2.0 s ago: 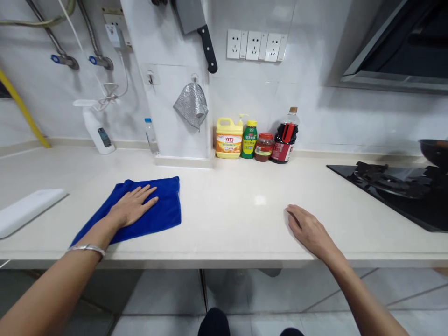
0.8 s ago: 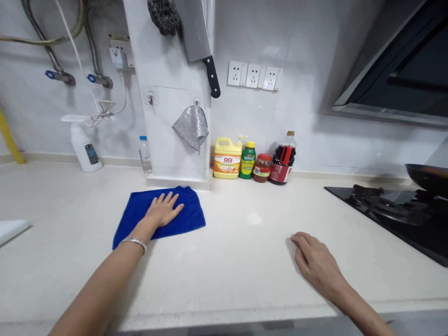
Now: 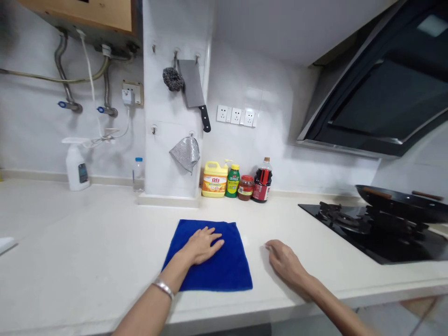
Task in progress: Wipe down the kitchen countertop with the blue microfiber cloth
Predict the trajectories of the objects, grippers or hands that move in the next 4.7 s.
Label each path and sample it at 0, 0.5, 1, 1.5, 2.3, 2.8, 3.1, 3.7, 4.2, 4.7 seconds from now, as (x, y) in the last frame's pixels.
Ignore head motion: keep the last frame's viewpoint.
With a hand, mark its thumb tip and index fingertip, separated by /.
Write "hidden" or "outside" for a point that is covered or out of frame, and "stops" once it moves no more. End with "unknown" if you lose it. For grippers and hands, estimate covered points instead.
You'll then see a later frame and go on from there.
blue microfiber cloth: (209, 256) (205, 259) (214, 261) (254, 272) (220, 241) hidden hidden hidden (271, 259) (235, 273)
left hand: (222, 242)/(220, 234) (182, 224)/(182, 222) (181, 219)/(179, 221) (183, 223)/(186, 225) (185, 225)/(189, 225) (184, 226)/(186, 224) stops
right hand: (272, 251)/(264, 245) (194, 240)/(196, 228) (202, 249)/(201, 235) (241, 270)/(235, 249) (204, 233)/(209, 220) unknown

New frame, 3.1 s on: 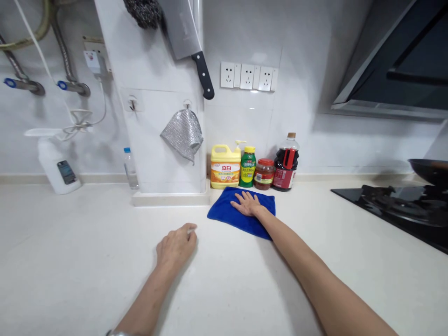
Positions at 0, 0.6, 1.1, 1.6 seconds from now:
blue microfiber cloth: hidden hidden (318, 276) (275, 314)

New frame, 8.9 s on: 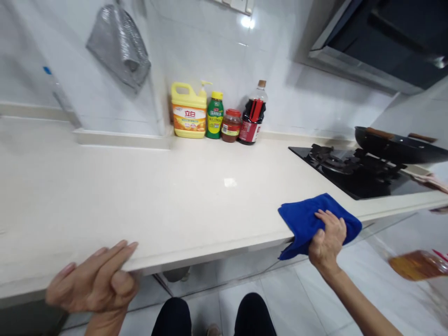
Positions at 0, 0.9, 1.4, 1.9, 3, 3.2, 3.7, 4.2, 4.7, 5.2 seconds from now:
blue microfiber cloth: (316, 222) (118, 276) (6, 295) (6, 270) outside outside outside outside (25, 281) (127, 263)
right hand: (320, 231)/(315, 214) (98, 295)/(70, 272) outside (40, 206)/(52, 202) (147, 224)/(143, 213) (148, 226)/(144, 213) (148, 228)/(144, 213) (145, 225)/(141, 214) (141, 218)/(125, 206) (157, 224)/(141, 215)

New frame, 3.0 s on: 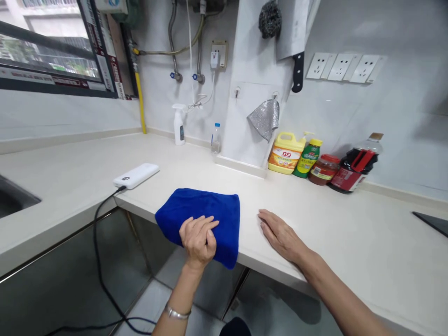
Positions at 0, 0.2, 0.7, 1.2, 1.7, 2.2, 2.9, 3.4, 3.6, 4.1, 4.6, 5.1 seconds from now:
blue microfiber cloth: (202, 220) (195, 220) (173, 211) (166, 206) (218, 227) (260, 245) (266, 240) (294, 247) (312, 252) (393, 286) (406, 297) (355, 274)
left hand: (210, 230)/(219, 221) (199, 233)/(209, 224) (170, 222)/(180, 211) (166, 216)/(177, 206) (232, 244)/(240, 230) (260, 265)/(275, 252) (254, 259)/(259, 231) (281, 269)/(286, 238) (304, 278)/(304, 245) (375, 308)/(383, 284) (218, 230)/(220, 212) (214, 231)/(221, 220)
right hand: (263, 226)/(257, 216) (263, 227)/(257, 217) (262, 229)/(257, 217) (261, 226)/(255, 216) (266, 219)/(256, 208) (275, 229)/(264, 218) (263, 259)/(263, 232) (294, 277)/(293, 244) (317, 287)/(312, 252) (411, 324)/(394, 280) (387, 320)/(378, 277) (336, 299)/(333, 256)

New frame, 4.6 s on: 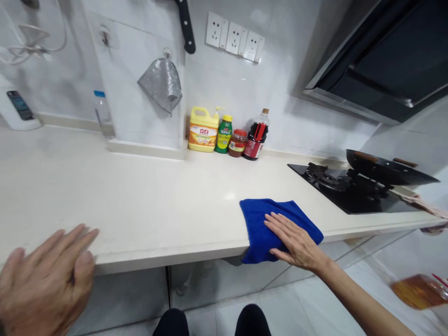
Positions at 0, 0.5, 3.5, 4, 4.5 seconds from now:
blue microfiber cloth: (278, 229) (251, 229) (327, 217) (276, 226) (216, 234)
left hand: (91, 257)/(94, 229) (86, 260)/(105, 237) unknown
right hand: (270, 250)/(264, 223) (241, 255)/(236, 222) (327, 215)/(319, 206) (275, 232)/(267, 213) (202, 262)/(195, 225)

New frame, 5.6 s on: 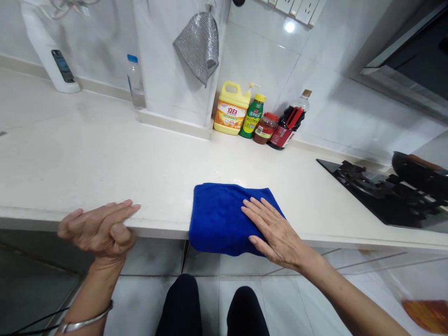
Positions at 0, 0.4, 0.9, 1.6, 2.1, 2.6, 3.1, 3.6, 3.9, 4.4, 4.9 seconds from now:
blue microfiber cloth: (235, 219) (241, 218) (241, 219) (243, 216) (244, 216) (252, 212) (300, 215) (315, 222) (273, 223) (170, 212) (92, 202)
right hand: (248, 238)/(240, 208) (285, 202)/(272, 192) (271, 216)/(267, 193) (248, 243)/(251, 209) (261, 242)/(260, 217) (271, 245)/(273, 221) (317, 246)/(321, 224) (327, 246)/(336, 225) (282, 247)/(294, 225) (183, 248)/(185, 219) (112, 230)/(107, 210)

